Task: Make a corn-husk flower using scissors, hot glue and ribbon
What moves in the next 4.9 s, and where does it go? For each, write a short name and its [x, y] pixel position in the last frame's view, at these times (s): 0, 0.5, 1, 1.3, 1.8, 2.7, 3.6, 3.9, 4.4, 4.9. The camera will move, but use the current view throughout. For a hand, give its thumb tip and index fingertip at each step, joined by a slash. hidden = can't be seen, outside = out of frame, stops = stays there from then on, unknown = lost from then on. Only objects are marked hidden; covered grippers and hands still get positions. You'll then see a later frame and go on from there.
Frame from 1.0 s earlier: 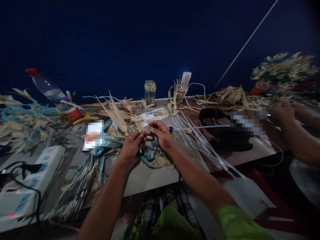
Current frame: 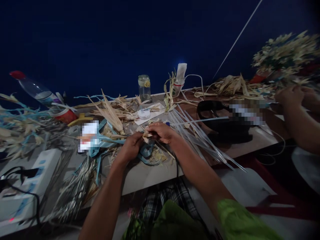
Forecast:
corn-husk flower: [146, 135] [146, 136] [145, 136] [143, 133] [145, 136] [143, 134] [135, 125] [136, 126] [139, 130] [139, 128]
left hand: [143, 139]/[144, 143] [142, 139]/[146, 142] [141, 139]/[146, 141] [141, 137]/[144, 139] [141, 139]/[145, 141] [142, 138]/[143, 142] [137, 132]/[138, 135] [137, 132]/[136, 138] [137, 134]/[139, 137] [138, 134]/[138, 141]
right hand: [146, 130]/[149, 132] [146, 130]/[150, 132] [145, 130]/[149, 132] [146, 125]/[147, 130] [143, 131]/[149, 133] [144, 131]/[147, 133] [143, 128]/[140, 129] [141, 132]/[138, 132] stops

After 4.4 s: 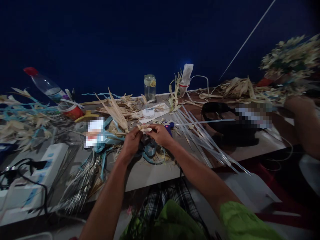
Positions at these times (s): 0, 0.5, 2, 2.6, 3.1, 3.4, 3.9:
right hand: [146, 133]/[143, 132] [145, 132]/[144, 133] [152, 125]/[151, 125] [146, 134]/[143, 133] [146, 136]/[143, 136] stops

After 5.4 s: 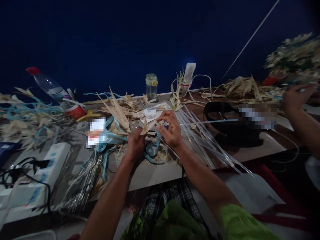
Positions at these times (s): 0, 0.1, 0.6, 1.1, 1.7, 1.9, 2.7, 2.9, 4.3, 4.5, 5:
corn-husk flower: [146, 128] [144, 128] [140, 131] [140, 126] [135, 124] [135, 124] [139, 126] [139, 127] [145, 127] stops
left hand: [145, 133]/[146, 138] [145, 133]/[146, 138] [145, 133]/[144, 138] [143, 130]/[146, 133] [139, 128]/[140, 131] [139, 128]/[140, 133] [140, 132]/[141, 136] [139, 132]/[142, 135] [146, 132]/[145, 139] [148, 133]/[146, 139] [149, 134]/[148, 139]
right hand: [156, 126]/[155, 121] [152, 132]/[150, 128] [149, 135]/[141, 133] [158, 126]/[154, 119] [160, 122]/[159, 115] [160, 121]/[159, 115] [160, 125]/[157, 118] [155, 131]/[151, 125] [149, 130]/[147, 130] [150, 127]/[150, 130] [151, 131]/[148, 127]

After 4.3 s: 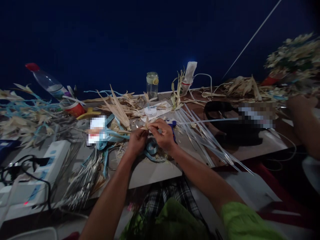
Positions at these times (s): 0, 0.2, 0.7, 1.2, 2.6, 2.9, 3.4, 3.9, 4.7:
corn-husk flower: [146, 125] [148, 125] [148, 126] [148, 125] [152, 128] [152, 129] [151, 130] [149, 125] [136, 119]
left hand: [148, 130]/[146, 138] [150, 131]/[147, 138] [150, 132]/[149, 137] [151, 132]/[151, 136] [152, 134]/[152, 138] [153, 134]/[154, 138] [153, 134]/[152, 140] [151, 131]/[153, 134] [141, 127]/[139, 129]
right hand: [150, 128]/[149, 128] [152, 125]/[151, 128] [153, 129]/[150, 125] [152, 130]/[152, 128] [155, 126]/[158, 125] [155, 126]/[156, 121] [154, 126]/[155, 124] unknown

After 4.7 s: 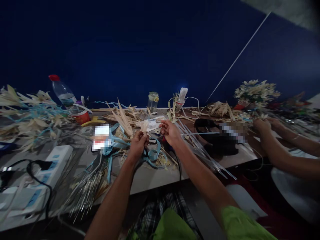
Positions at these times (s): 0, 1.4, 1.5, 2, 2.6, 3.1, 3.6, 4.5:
corn-husk flower: [144, 127] [134, 126] [134, 125] [135, 126] [145, 128] [145, 134] [149, 135] hidden
left hand: [148, 134]/[145, 136] [135, 130]/[134, 130] [136, 130]/[135, 130] [136, 131]/[136, 131] [148, 134]/[146, 135] [152, 136]/[149, 137] [150, 135]/[147, 142] unknown
right hand: [166, 119]/[163, 122] [147, 135]/[143, 133] [148, 135]/[144, 133] [149, 139]/[148, 138] [153, 131]/[155, 132] [153, 132]/[155, 134] [155, 133]/[156, 132] [155, 133]/[154, 134]

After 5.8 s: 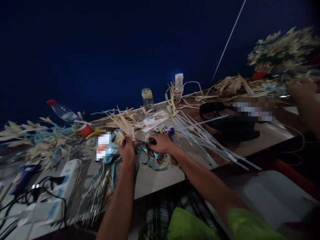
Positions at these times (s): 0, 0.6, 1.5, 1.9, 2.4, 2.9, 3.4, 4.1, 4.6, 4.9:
corn-husk flower: [125, 135] [123, 137] [132, 139] [134, 138] [135, 137] [130, 140] [139, 139] [135, 137] [128, 141] hidden
black-handled scissors: [149, 141] [150, 145] [158, 124] [157, 125] [165, 121] [155, 127] [152, 128] [157, 124] [149, 133] [145, 137]
left hand: [130, 134]/[131, 138] [129, 135]/[129, 139] [142, 137]/[141, 140] unknown
right hand: [150, 146]/[148, 140] [152, 154]/[153, 149] [151, 132]/[154, 124] [152, 131]/[155, 124] [157, 126]/[162, 121] [149, 134]/[152, 126] [148, 136]/[150, 129] [149, 131]/[154, 125] [145, 142]/[146, 133] [143, 146]/[143, 137]

